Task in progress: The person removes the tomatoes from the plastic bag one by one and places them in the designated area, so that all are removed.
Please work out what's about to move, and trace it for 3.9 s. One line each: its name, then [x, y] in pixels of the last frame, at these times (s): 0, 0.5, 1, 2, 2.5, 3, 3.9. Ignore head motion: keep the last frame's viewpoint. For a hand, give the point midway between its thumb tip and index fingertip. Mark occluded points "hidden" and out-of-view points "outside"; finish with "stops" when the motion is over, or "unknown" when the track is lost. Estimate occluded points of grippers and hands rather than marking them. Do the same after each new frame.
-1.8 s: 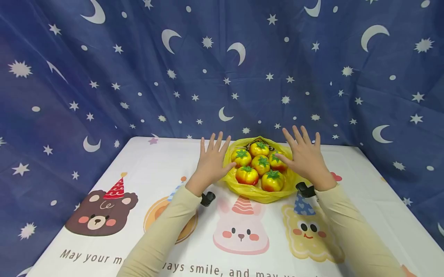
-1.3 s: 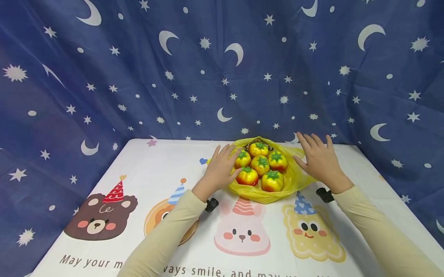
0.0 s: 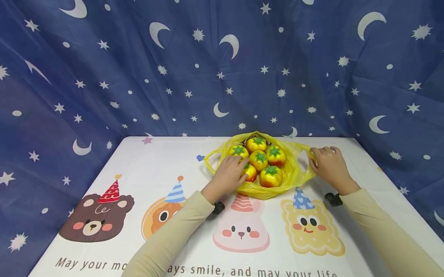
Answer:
left hand: [248, 167] [247, 166] [246, 166] [244, 170] [243, 172] stops
right hand: [312, 155] [311, 153] [310, 145] [307, 146] stops

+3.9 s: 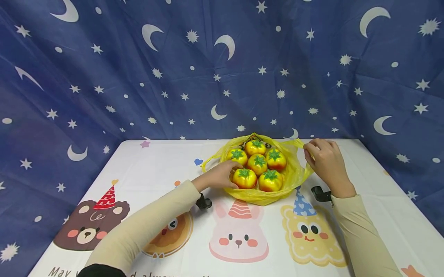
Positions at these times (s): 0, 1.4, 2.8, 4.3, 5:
yellow-red tomato: [245, 178] [248, 180] [245, 176] [230, 164] [210, 157]
left hand: [240, 178] [242, 178] [242, 175] [226, 164] [205, 157]

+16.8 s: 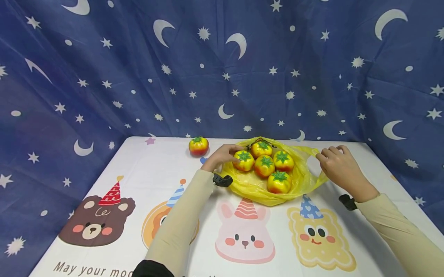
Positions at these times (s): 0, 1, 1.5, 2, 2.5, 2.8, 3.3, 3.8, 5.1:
yellow-red tomato: [243, 161] [244, 162] [244, 162] [244, 163] [243, 163] [243, 162] [242, 159] [242, 156] [230, 151]
left hand: [242, 155] [241, 158] [242, 158] [242, 157] [242, 157] [242, 156] [241, 154] [238, 151] [226, 146]

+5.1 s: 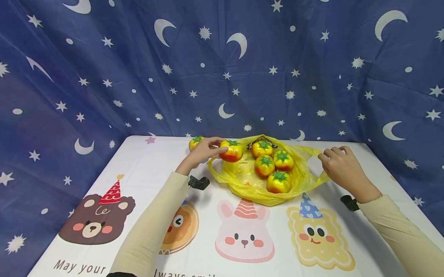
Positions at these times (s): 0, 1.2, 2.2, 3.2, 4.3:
yellow-red tomato: [231, 151] [205, 144] [180, 136] [172, 139] [173, 144]
left hand: [226, 146] [201, 139] [174, 131] [167, 135] [168, 141]

